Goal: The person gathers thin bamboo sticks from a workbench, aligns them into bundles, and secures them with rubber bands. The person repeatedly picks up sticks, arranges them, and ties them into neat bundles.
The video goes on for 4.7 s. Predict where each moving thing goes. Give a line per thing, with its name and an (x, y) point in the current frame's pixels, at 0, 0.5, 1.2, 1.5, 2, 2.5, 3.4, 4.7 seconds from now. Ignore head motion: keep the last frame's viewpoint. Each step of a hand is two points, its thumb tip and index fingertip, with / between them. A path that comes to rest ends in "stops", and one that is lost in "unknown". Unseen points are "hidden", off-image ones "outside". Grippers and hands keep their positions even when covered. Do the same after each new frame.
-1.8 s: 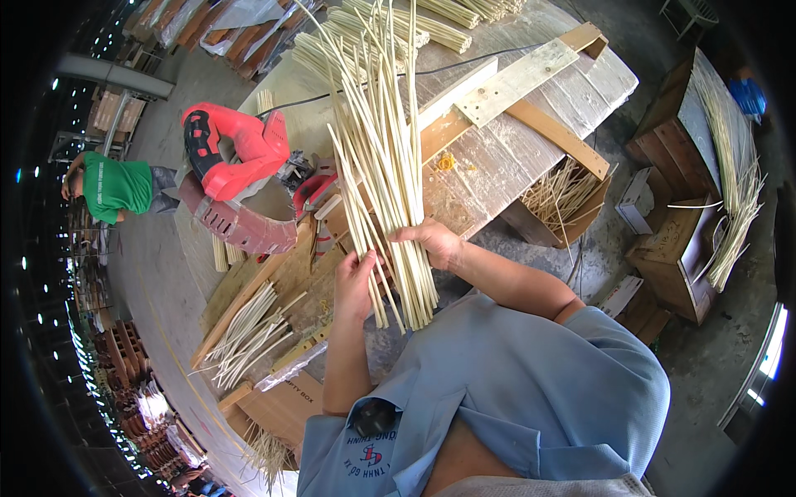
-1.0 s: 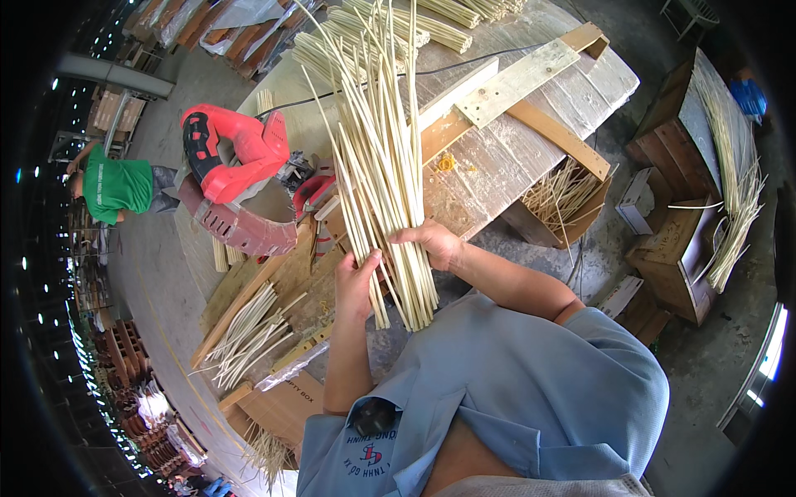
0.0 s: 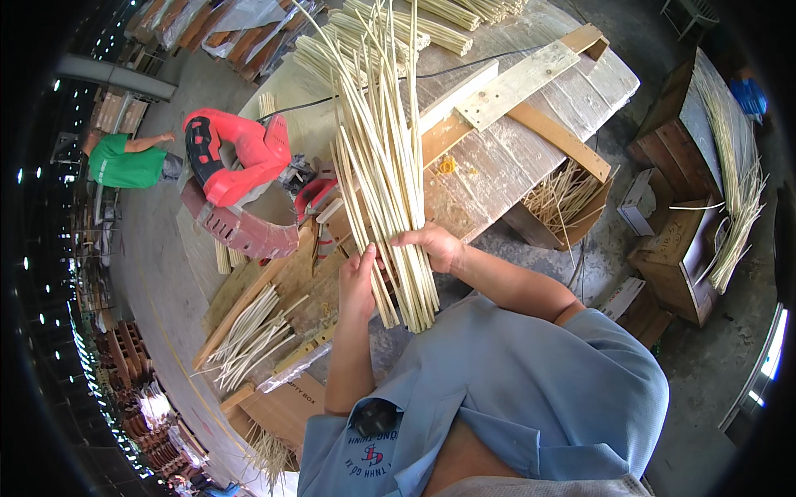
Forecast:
large bundle of long bamboo sticks: (387, 176) (383, 178) (377, 165) (371, 157) (383, 177) (380, 197) (378, 203) (375, 192)
left hand: (371, 248)/(379, 251) (377, 249)/(382, 251) (434, 246)/(404, 217) (426, 235)/(396, 231) (315, 327)/(312, 323) (276, 346)/(270, 343) (284, 353)/(277, 348) (280, 341)/(272, 332)
right hand: (394, 241)/(383, 237) (395, 240)/(385, 235) (400, 221)/(373, 227) (400, 217)/(384, 224) (408, 235)/(398, 233) (400, 240)/(393, 237) stops

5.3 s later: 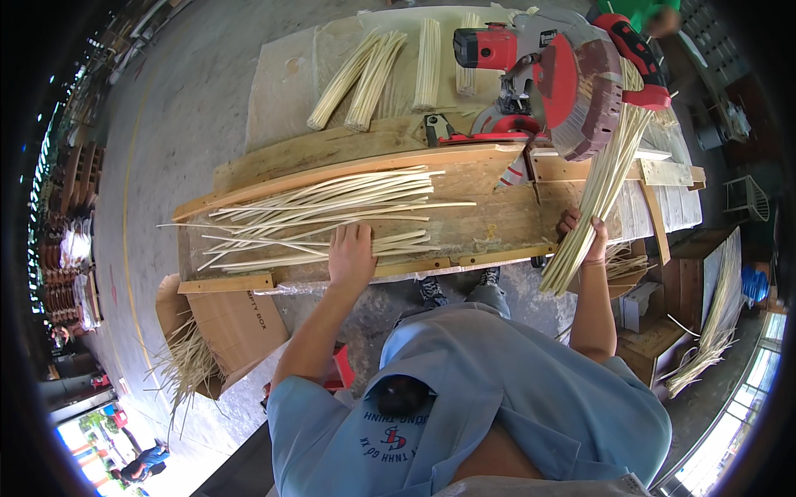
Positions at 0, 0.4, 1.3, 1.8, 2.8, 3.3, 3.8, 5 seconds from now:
large bundle of long bamboo sticks: (607, 176) (608, 176) (607, 180) (606, 179) (608, 178) (610, 163) (610, 175) (633, 171)
handful of loose bamboo sticks: (330, 239) (330, 238) (328, 234) (329, 240) (315, 243) (290, 242) (279, 216) (609, 157)
left hand: (369, 253)/(369, 233) (363, 238)/(365, 215) (364, 235)/(369, 220) (365, 234)/(370, 208) (365, 242)/(363, 218) (352, 245)/(347, 228) (353, 223)/(356, 218) (615, 225)/(618, 219)
right hand: (598, 218)/(578, 215) (597, 216)/(577, 215) (598, 217)/(577, 214) (598, 217)/(576, 214) (599, 216)/(579, 216) (598, 215)/(578, 211) (593, 220)/(567, 208) (612, 225)/(593, 210)

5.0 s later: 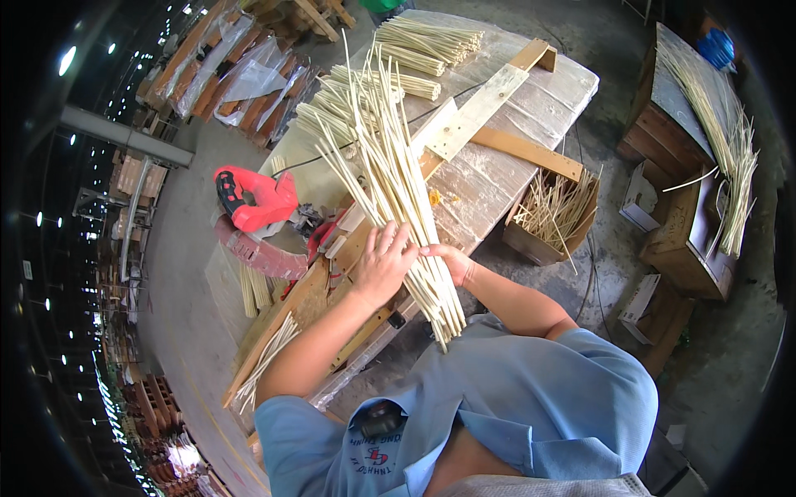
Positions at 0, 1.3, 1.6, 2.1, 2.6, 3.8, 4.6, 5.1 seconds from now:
large bundle of long bamboo sticks: (396, 186) (397, 204) (397, 206) (360, 168) (336, 166) (360, 176) (350, 169) (319, 170)
left hand: (408, 255)/(410, 245) (402, 250)/(386, 232) (406, 232)/(371, 227) (378, 220)/(357, 187) (364, 246)/(331, 187) (384, 257)/(355, 224) (388, 257)/(366, 217) (388, 255)/(372, 232)
right hand: (420, 248)/(400, 251) (418, 250)/(400, 254) (414, 255)/(402, 258) (375, 267)/(375, 217) (365, 256)/(354, 208) (380, 268)/(363, 233) (376, 258)/(369, 212) (374, 263)/(369, 224)

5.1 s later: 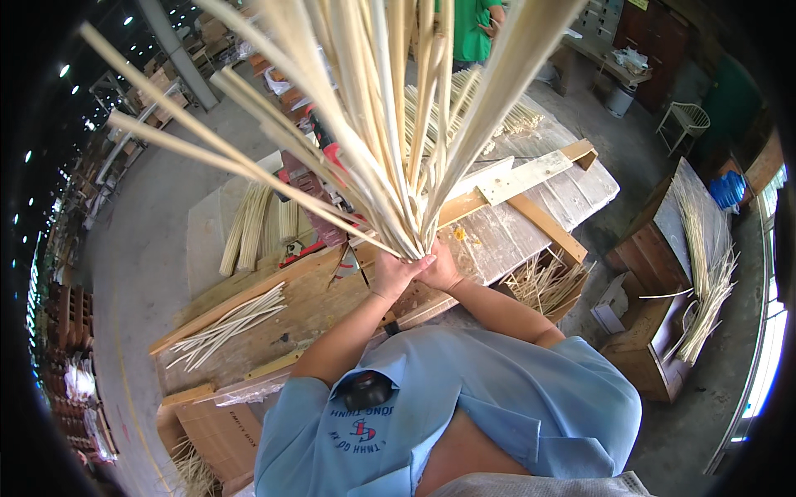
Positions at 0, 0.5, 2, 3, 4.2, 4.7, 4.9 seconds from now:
large bundle of long bamboo sticks: (392, 162) (223, 286) (335, 303) (393, 266) (406, 261) stops
left hand: (428, 259)/(414, 236) (353, 288)/(336, 276) (432, 261)/(452, 262) (452, 276)/(438, 247) (464, 275)/(454, 248) (467, 275)/(453, 247) (459, 275)/(451, 247)
right hand: (397, 267)/(409, 229) (361, 312)/(349, 270) (468, 261)/(444, 244) (457, 259)/(453, 248) (450, 237)/(445, 226) (483, 236)/(480, 239) (489, 242)/(487, 247)

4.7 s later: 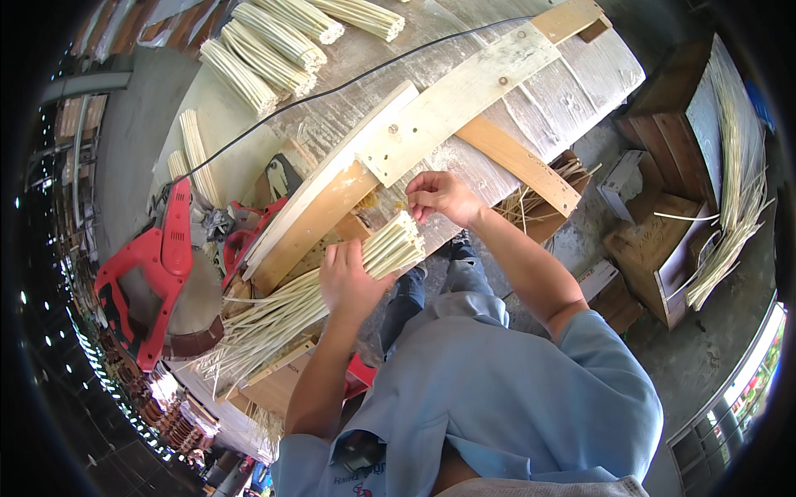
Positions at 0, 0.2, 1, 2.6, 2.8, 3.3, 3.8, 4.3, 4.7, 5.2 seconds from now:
large bundle of long bamboo sticks: (305, 301) (300, 303) (295, 305) (299, 309) (300, 309) (301, 304) (298, 302) (289, 299) (283, 306) (286, 313)
thin yellow rubber band: (405, 204) (414, 208) (426, 228) hidden hidden hidden hidden (388, 302) (386, 272) hidden
left hand: (390, 270)/(360, 243) (380, 271)/(359, 242) (376, 268)/(356, 241) (381, 269)/(362, 251) (382, 268)/(364, 251) (386, 267)/(363, 247) (386, 267)/(364, 248) (384, 250)/(364, 233) (389, 238)/(373, 222) (397, 249)/(371, 221)
right hand: (411, 197)/(410, 197) (423, 202)/(422, 207) (437, 229)/(434, 224) (392, 257)/(401, 205) (387, 260)/(388, 207) (386, 226)/(377, 241) (419, 226)/(420, 245) (415, 313)/(406, 321) (369, 283)/(359, 271) (424, 198)/(432, 192)

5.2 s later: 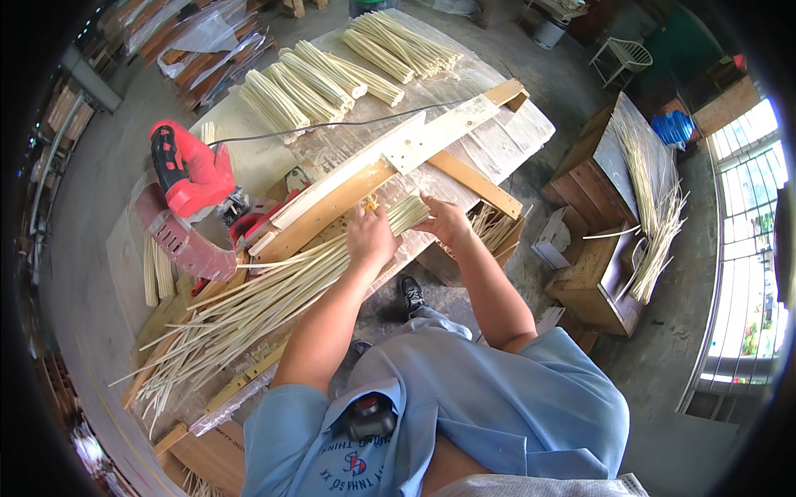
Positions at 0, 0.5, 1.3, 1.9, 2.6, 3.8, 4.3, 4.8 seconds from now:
large bundle of long bamboo sticks: (294, 283) (294, 286) (297, 282) (299, 285) (277, 298) stops
thin yellow rubber band: hidden hidden hidden hidden hidden (436, 198) (469, 171) (420, 193)
left hand: (398, 238)/(380, 212) (398, 242)/(380, 220) (395, 244)/(381, 226) (394, 253)/(382, 225) (392, 255)/(373, 231) (439, 204)/(433, 194) (404, 174)/(411, 166) (400, 193)/(403, 180)
right hand: (423, 191)/(421, 202) (407, 196)/(406, 202) (395, 192)/(378, 223) (406, 224)/(397, 231) (402, 242)/(388, 226) (443, 201)/(441, 203) (531, 181)/(526, 177) (442, 208)/(433, 203)

